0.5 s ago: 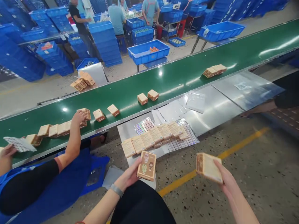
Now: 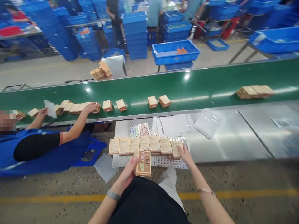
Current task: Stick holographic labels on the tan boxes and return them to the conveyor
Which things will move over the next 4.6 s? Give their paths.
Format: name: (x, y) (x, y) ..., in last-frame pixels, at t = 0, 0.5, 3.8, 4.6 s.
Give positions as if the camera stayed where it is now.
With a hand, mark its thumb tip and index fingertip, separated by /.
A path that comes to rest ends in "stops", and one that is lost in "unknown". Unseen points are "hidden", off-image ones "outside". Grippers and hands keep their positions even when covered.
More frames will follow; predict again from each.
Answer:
second row of tan boxes: hidden hidden (112, 113) (127, 115)
tan box: (144, 163) (207, 154) hidden hidden
left hand: (140, 155)/(141, 152) (207, 163)/(199, 156) (86, 107)/(86, 109) (105, 112)/(102, 113)
right hand: (177, 142)/(178, 142) (210, 152)/(206, 145) (130, 107)/(136, 107) (149, 113)/(153, 114)

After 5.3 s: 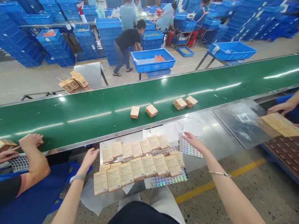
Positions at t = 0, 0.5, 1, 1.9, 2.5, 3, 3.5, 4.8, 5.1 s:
holographic label sheet: (191, 145) (188, 143) (225, 175) (183, 210) (183, 205) (186, 202) (183, 198) (181, 191) (175, 190)
left hand: (101, 144)/(99, 147) (176, 185)/(169, 183) (216, 201)/(200, 173) (178, 198)/(178, 198) (181, 194)/(182, 200) (181, 199)/(179, 201) (177, 194)/(176, 195) (177, 187)/(178, 189) (170, 183)/(173, 188)
right hand: (182, 135)/(182, 134) (197, 148)/(198, 147) (249, 178)/(234, 172) (192, 197)/(184, 194) (189, 195)/(184, 194) (184, 163)/(184, 166) (180, 163)/(181, 166) (183, 185)/(179, 180) (177, 182)/(174, 179)

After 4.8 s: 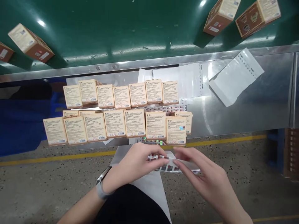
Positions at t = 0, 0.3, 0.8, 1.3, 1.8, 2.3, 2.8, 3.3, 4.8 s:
holographic label sheet: (171, 164) (162, 160) (158, 152) (160, 158) (159, 160) (166, 157) (146, 165) (141, 150) (141, 153)
left hand: (167, 161)/(166, 162) (157, 153)/(159, 158) (152, 150)/(154, 154) (150, 156)/(145, 163) (150, 159)/(146, 164) (154, 158)/(156, 160) (146, 153)/(146, 158) (134, 157)/(133, 159) (133, 155)/(135, 158)
right hand: (179, 163)/(175, 155) (170, 155)/(165, 151) (172, 149)/(170, 149) (163, 123)/(165, 126) (161, 123)/(163, 127) (167, 133)/(174, 128) (156, 155)/(151, 153) (150, 134)/(151, 133) (144, 126)/(151, 121)

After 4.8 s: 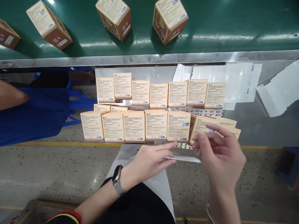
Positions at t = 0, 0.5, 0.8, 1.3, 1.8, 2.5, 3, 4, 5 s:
holographic label sheet: (183, 159) (162, 167) (161, 151) (162, 155) (161, 156) (158, 165) (146, 165) (141, 157) (124, 162)
left hand: (174, 160)/(173, 162) (162, 151)/(155, 165) (155, 147)/(157, 155) (155, 156)/(156, 162) (155, 157)/(153, 165) (154, 156)/(158, 161) (139, 155)/(137, 163) (132, 156)/(133, 161) (120, 154)/(128, 157)
right hand: (197, 132)/(202, 126) (171, 154)/(165, 153) (172, 151)/(168, 154) (164, 124)/(165, 127) (161, 122)/(163, 126) (163, 161)/(159, 156) (153, 164)/(149, 167) (140, 126)/(143, 130) (125, 155)/(118, 153)

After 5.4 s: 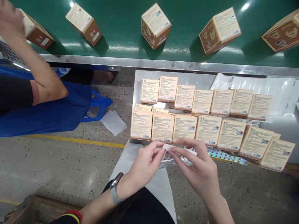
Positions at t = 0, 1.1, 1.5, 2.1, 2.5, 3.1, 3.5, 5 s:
holographic label sheet: (173, 157) (164, 150) (162, 150) (178, 184) hidden hidden outside (121, 145)
left hand: (166, 150)/(169, 150) (161, 156)/(167, 158) (160, 155)/(166, 158) (146, 156)/(147, 162) unknown
right hand: (174, 149)/(170, 151) (170, 127)/(171, 130) (168, 125)/(172, 130) (204, 211)/(199, 165) unknown

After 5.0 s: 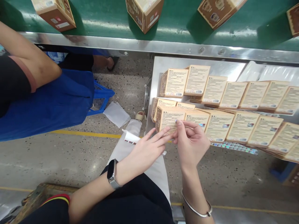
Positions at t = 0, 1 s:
first row of tan boxes: (242, 128) (236, 126)
holographic label sheet: (140, 142) (174, 150)
left hand: (164, 149)/(160, 150) (182, 132)/(169, 132)
right hand: (178, 121)/(179, 125) (297, 142)/(287, 135)

